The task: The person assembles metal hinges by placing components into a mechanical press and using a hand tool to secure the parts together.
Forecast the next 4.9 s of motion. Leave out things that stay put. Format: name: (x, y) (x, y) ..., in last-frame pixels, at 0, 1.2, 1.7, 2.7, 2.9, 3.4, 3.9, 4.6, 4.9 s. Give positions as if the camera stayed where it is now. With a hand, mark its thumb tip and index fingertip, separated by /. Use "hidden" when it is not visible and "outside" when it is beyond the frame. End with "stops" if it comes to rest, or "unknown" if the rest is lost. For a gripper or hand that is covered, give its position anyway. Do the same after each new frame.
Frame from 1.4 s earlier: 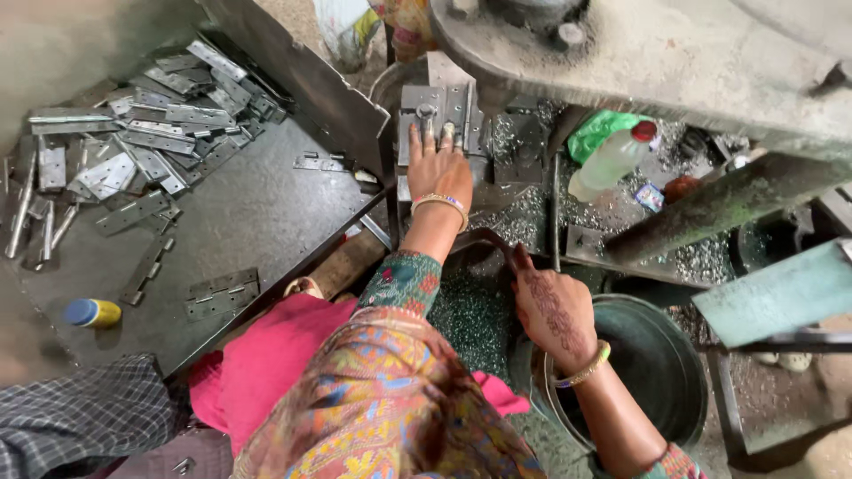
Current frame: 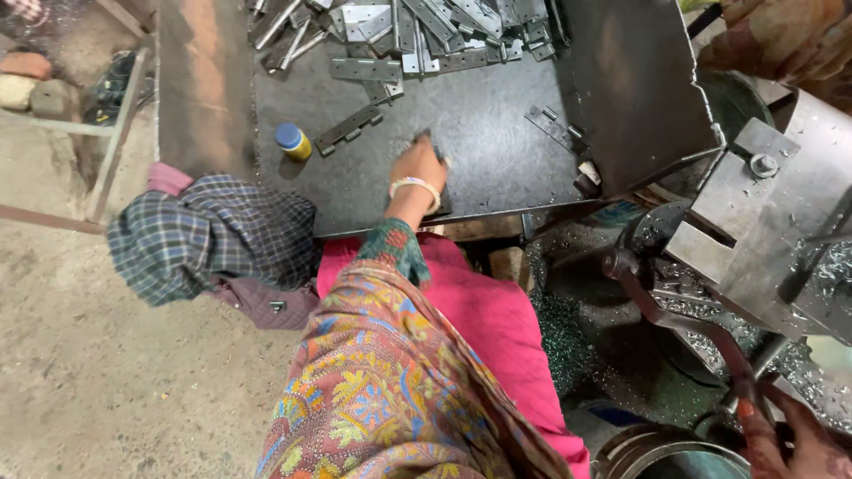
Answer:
curved metal press lever: (698, 327) (700, 318) (704, 315) (731, 354) (685, 358) (677, 359) (684, 359) (706, 338) (732, 359)
steel hinge: (437, 180) (430, 178) (434, 179) (839, 285) (840, 281) (839, 248) outside outside outside
left hand: (439, 159)/(415, 138) (414, 167)/(408, 136) (431, 157)/(412, 133) (720, 287)/(712, 271) (713, 278)/(709, 269) (731, 272)/(722, 242) (749, 252)/(747, 232) (748, 241)/(762, 208) (727, 317)/(737, 306)
right hand: (745, 406)/(767, 384) (729, 390)/(760, 371) (727, 382)/(747, 362) (704, 412)/(742, 375) (668, 428)/(699, 406) (668, 423)/(705, 395) (666, 432)/(707, 392) (687, 417)/(710, 394) (714, 416)/(727, 405)

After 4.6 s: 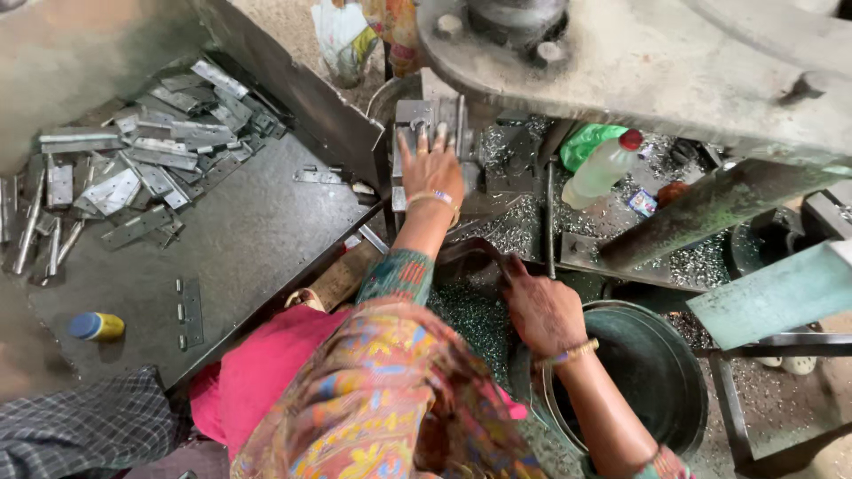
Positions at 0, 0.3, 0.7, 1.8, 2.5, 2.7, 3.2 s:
curved metal press lever: (487, 247) (501, 250) (509, 256) (484, 240) (486, 248) (491, 263) (493, 269)
steel hinge: (451, 122) (480, 209) (472, 176) (444, 165) (448, 133) (450, 133) (452, 122)
left hand: (456, 173)/(452, 148) (469, 228)/(471, 217) (478, 197)/(470, 190) (445, 197)/(443, 186) (455, 180)/(451, 169) (457, 192)/(451, 172) (456, 176)/(449, 157)
right hand: (515, 308)/(516, 281) (519, 294)/(522, 281) (521, 292)/(524, 276) (512, 291)/(518, 268) (510, 294)/(516, 272) (513, 324)/(519, 285) (516, 324)/(524, 283)

